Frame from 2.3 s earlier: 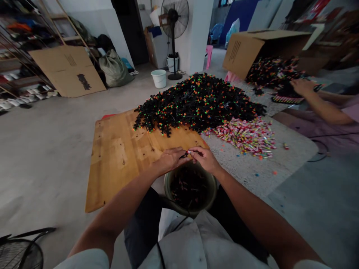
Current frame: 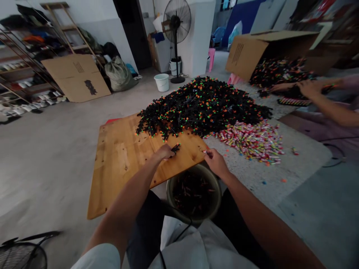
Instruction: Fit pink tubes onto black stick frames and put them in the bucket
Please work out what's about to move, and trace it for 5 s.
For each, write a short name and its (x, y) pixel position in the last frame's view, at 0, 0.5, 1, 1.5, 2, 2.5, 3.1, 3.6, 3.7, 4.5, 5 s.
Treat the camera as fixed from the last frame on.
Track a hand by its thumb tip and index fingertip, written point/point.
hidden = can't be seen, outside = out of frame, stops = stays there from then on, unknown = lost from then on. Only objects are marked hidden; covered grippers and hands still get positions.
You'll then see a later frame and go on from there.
black stick frame: (175, 149) (178, 153) (182, 158) (184, 160) (185, 161) (185, 159) (186, 159) (192, 165) hidden hidden hidden
pink tube: (205, 152) (197, 166) (196, 166) (197, 166) (197, 167) (200, 166) (197, 169) (202, 175) hidden hidden hidden
right hand: (205, 153)/(205, 154) (196, 167)/(196, 167) (197, 167)/(195, 167) (199, 167)/(197, 168) (198, 170)/(197, 171) (201, 167)/(200, 169) (198, 171)/(198, 171) (203, 176)/(202, 178) (207, 182)/(205, 183) (224, 136)/(225, 132) (217, 142)/(218, 141)

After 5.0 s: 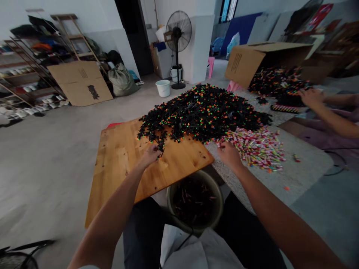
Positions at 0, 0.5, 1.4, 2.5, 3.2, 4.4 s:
black stick frame: (160, 147) (188, 167) (190, 174) (194, 182) hidden hidden
pink tube: (220, 146) (195, 166) (199, 171) (201, 182) hidden hidden
black stick frame: hidden hidden hidden hidden (163, 139) (177, 152)
left hand: (161, 154)/(162, 152) (189, 175)/(193, 168) (198, 181)/(194, 178) (201, 186)/(199, 185) (164, 142)/(164, 138) (182, 153)/(179, 153)
right hand: (218, 148)/(219, 147) (194, 168)/(193, 168) (200, 174)/(195, 169) (203, 184)/(200, 185) (213, 147)/(209, 145) (211, 160)/(211, 159)

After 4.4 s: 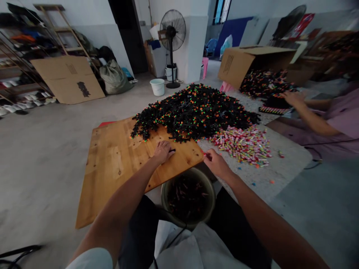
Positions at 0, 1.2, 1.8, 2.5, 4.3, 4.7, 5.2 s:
black stick frame: (171, 150) (188, 175) (186, 181) (186, 181) hidden hidden hidden
pink tube: (205, 153) (198, 173) (196, 178) (198, 176) hidden hidden hidden
black stick frame: hidden (163, 157) (163, 157) (163, 157) (162, 153) (170, 162) (185, 166)
pink tube: hidden hidden hidden hidden hidden (221, 146) (196, 164)
left hand: (176, 151)/(173, 151) (194, 176)/(194, 179) (193, 181)/(194, 184) (194, 180)/(194, 183) (166, 157)/(163, 156) (176, 165)/(175, 161) (192, 167)/(192, 167)
right hand: (203, 157)/(203, 156) (199, 175)/(193, 173) (197, 180)/(192, 179) (197, 179)/(193, 177) (224, 152)/(223, 148) (218, 148)/(218, 147) (196, 164)/(195, 163)

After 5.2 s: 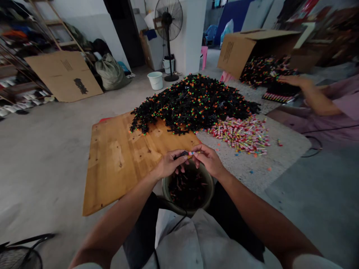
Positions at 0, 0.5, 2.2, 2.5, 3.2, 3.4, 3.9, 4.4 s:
black stick frame: hidden hidden (172, 133) (172, 135) (172, 145) (174, 145) (175, 147) hidden
left hand: (189, 156)/(190, 157) (190, 160)/(191, 162) (174, 136)/(173, 135) unknown
right hand: (193, 153)/(192, 153) (193, 159)/(192, 158) (219, 139)/(220, 137) (219, 143)/(221, 141) (191, 157)/(190, 157) (189, 158)/(188, 157) (190, 158)/(189, 158) (189, 158)/(189, 160)

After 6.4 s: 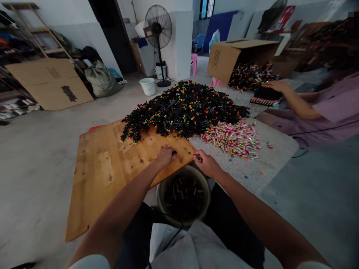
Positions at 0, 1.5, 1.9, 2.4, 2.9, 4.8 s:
black stick frame: (173, 153) (181, 177) (182, 178) (183, 178) (183, 179) hidden
pink tube: (196, 155) (191, 180) (191, 180) (191, 177) (191, 178) hidden
left hand: (175, 155)/(173, 151) (181, 179)/(183, 171) (182, 179)/(184, 172) (183, 180)/(184, 173) (184, 185)/(185, 180) unknown
right hand: (194, 158)/(194, 156) (189, 182)/(187, 179) (189, 182)/(187, 180) (188, 181)/(187, 178) (187, 181)/(186, 180) (211, 154)/(210, 152)

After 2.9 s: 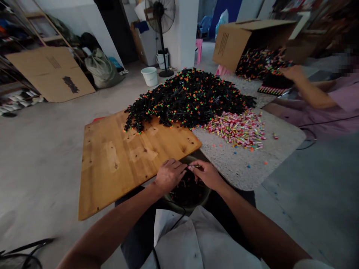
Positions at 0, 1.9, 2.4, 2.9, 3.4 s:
black stick frame: hidden hidden (159, 146) (165, 147) (168, 148)
right hand: (189, 169)/(188, 169) (214, 144)/(213, 142) (214, 143)/(214, 140) (186, 156)/(182, 155) (190, 155)/(184, 154)

